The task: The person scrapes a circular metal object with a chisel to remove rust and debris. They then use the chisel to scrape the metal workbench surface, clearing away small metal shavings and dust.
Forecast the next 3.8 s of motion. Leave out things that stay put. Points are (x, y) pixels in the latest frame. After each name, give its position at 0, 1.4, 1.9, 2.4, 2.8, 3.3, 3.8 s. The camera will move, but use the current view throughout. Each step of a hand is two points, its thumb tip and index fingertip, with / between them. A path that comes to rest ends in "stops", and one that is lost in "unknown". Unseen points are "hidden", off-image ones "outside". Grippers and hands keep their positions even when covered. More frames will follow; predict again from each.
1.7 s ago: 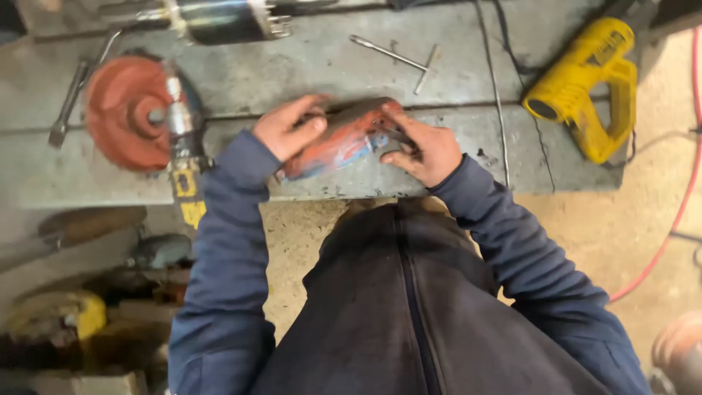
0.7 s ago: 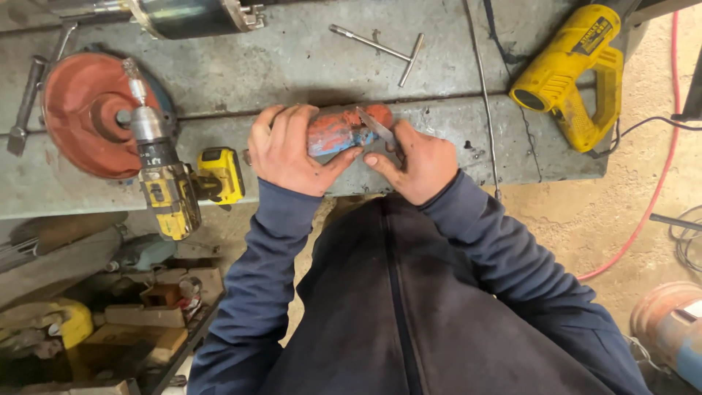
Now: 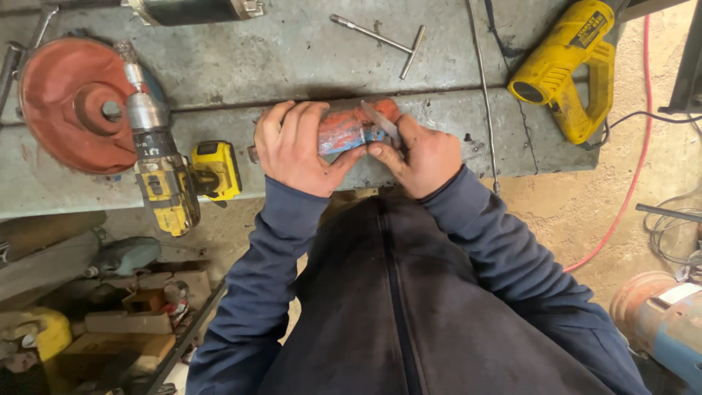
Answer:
round red and blue metal end cover: (338, 128) (337, 129) (335, 140) (320, 176) (317, 187) stops
knife-like scraper with dark handle: (398, 138) (402, 133) (400, 121) (434, 183) (459, 201) (450, 197) (450, 186)
left hand: (364, 146)/(323, 104) (360, 149)/(325, 106) (358, 156)/(324, 116) (357, 220)/(320, 189) (357, 232)/(326, 206) (363, 228)/(329, 191) (356, 227)/(327, 190)
right hand: (367, 150)/(402, 144) (375, 154)/(401, 129) (371, 163)/(402, 127) (418, 192)/(439, 185) (429, 212)/(416, 197) (412, 218)/(423, 208) (409, 203)/(420, 194)

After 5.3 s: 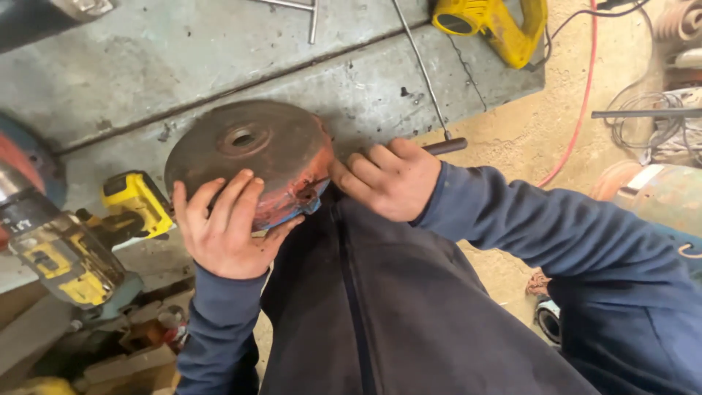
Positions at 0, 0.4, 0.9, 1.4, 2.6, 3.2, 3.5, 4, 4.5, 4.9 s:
round red and blue metal end cover: (250, 162) (251, 156) (252, 158) (241, 161) (284, 133) (273, 135) (271, 141) (269, 141) (260, 159) (254, 171)
knife-like scraper with dark handle: (389, 161) (375, 155) (391, 131) (395, 158) (344, 151) (325, 171) (311, 166) (356, 161) (340, 188) (355, 201)
left hand: (294, 216)/(256, 184) (296, 202)/(253, 166) (292, 200)/(246, 168) (299, 189)/(250, 159) (285, 170)/(248, 127) (289, 171)/(245, 127) (282, 167)/(238, 126) (285, 171)/(236, 130) (298, 183)/(250, 148) (300, 197)/(251, 164)
right hand: (360, 181)/(334, 157) (363, 176)/(331, 152) (360, 154)/(341, 121) (366, 170)/(343, 138) (341, 151)/(334, 117) (320, 173)/(309, 137) (312, 172)/(299, 136) (362, 161)/(350, 120) (340, 189)/(322, 151) (361, 205)/(343, 167)

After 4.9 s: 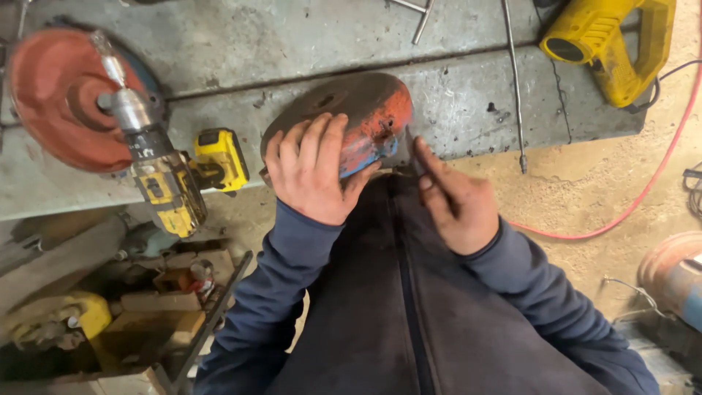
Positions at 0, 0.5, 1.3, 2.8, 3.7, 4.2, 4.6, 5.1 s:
round red and blue metal end cover: (339, 124) (338, 140) (329, 147) (352, 43) (370, 61) (333, 43) (323, 47) (330, 50)
knife-like scraper with dark handle: (424, 179) (448, 211) (461, 207) (362, 96) (507, 122) (433, 146) (400, 77) (398, 60)
left hand: (374, 161)/(339, 115) (381, 186)/(350, 144) (379, 196)/(351, 162) (347, 95)/(327, 16) (367, 99)/(379, 36) (335, 64)/outside (366, 84)/(327, 7) (353, 76)/(317, 11)
right hand: (429, 184)/(421, 142) (442, 216)/(430, 184) (461, 215)/(435, 207) (374, 50)/(349, 72) (542, 111)/(476, 149) (428, 146)/(432, 152) (392, 76)/(400, 85) (387, 64)/(402, 59)

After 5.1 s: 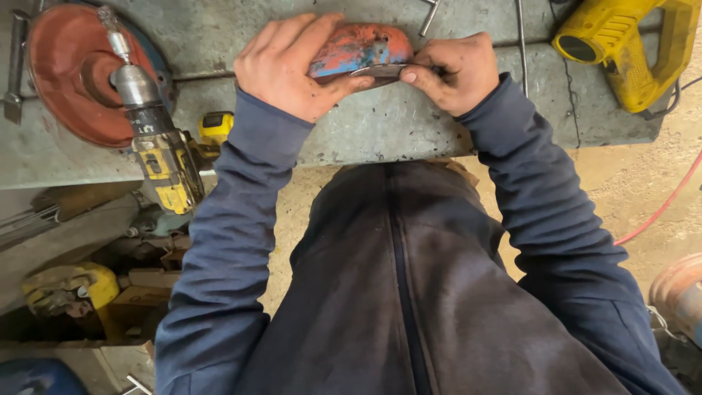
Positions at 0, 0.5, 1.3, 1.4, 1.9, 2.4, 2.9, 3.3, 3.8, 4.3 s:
round red and blue metal end cover: (346, 55) (342, 62) (342, 54) (340, 56) (342, 54) (343, 55) (342, 60) (345, 53) (385, 60) (417, 91)
knife-like scraper with dark handle: (415, 69) (407, 63) (416, 73) (411, 69) (405, 67) (407, 67) (401, 65) (502, 6) (587, 164) (628, 204)
left hand: (366, 82)/(335, 16) (357, 74)/(322, 19) (356, 76)/(321, 13) (363, 81)/(323, 12) (360, 78)/(324, 10) (362, 80)/(327, 14) (354, 79)/(323, 17) (372, 83)/(339, 22) (383, 66)/(351, 8) (394, 91)/(386, 52)
right hand: (402, 72)/(418, 68) (394, 71)/(413, 64) (407, 73)/(414, 80) (402, 66)/(413, 72) (394, 67)/(411, 69) (396, 68)/(411, 67) (393, 68)/(411, 67) outside (588, 167)/(570, 155) (636, 203)/(621, 195)

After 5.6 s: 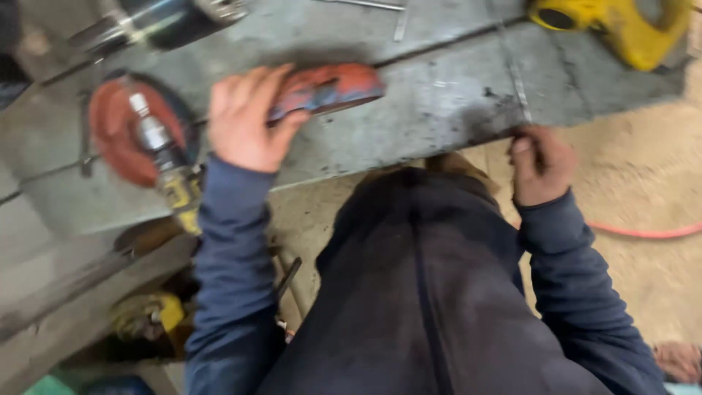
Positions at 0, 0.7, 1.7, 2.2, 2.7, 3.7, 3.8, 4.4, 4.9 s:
round red and blue metal end cover: (307, 91) (295, 96) (332, 122) (325, 118) (319, 125) (306, 137) (304, 134) (288, 146) (289, 150)
knife-like scraper with dark handle: (532, 145) (364, 97) (377, 145) (383, 138) (387, 144) (384, 163) (379, 170) (385, 161) (387, 162)
left hand: (310, 115)/(284, 67) (321, 115)/(272, 72) (343, 144)/(299, 101) (340, 143)/(290, 107) (336, 148)/(288, 110) (328, 167)/(286, 132) (328, 168)/(286, 134) (328, 187)/(290, 154) (329, 191)/(279, 158)
right hand: (537, 130)/(531, 123) (353, 109)/(367, 86) (382, 160)/(372, 125) (390, 152)/(384, 108) (388, 154)/(387, 116) (382, 166)/(375, 130) (376, 177)/(363, 144) (381, 173)/(363, 145) (388, 174)/(369, 148)

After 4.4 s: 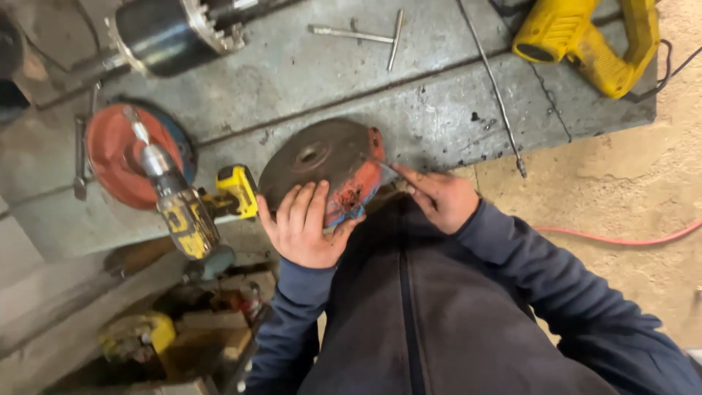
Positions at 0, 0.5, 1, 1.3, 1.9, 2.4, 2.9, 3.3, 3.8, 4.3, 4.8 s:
round red and blue metal end cover: (320, 173) (322, 178) (318, 194) (309, 198) (288, 191) (287, 180) (284, 176) (286, 173) (304, 169) (339, 151) (354, 161)
knife-like scraper with dark handle: (415, 185) (415, 185) (437, 189) (422, 214) (402, 199) (401, 198) (396, 191) (389, 192) (422, 179) (456, 154) (612, 181)
left hand: (360, 212)/(324, 181) (362, 216)/(312, 187) (368, 224)/(316, 194) (365, 226)/(316, 194) (340, 204)/(308, 176) (334, 193)/(301, 162) (333, 196)/(305, 161) (332, 189)/(303, 159) (337, 188)/(309, 157) (354, 185)/(327, 148) (355, 180)/(330, 147)
right hand: (409, 197)/(393, 171) (416, 197)/(398, 173) (450, 191)/(418, 169) (443, 226)/(397, 205) (425, 231)/(391, 191) (408, 216)/(388, 184) (406, 211)/(380, 178) (396, 209)/(375, 176) (426, 170)/(416, 172) (457, 159)/(445, 172) (634, 174)/(602, 183)

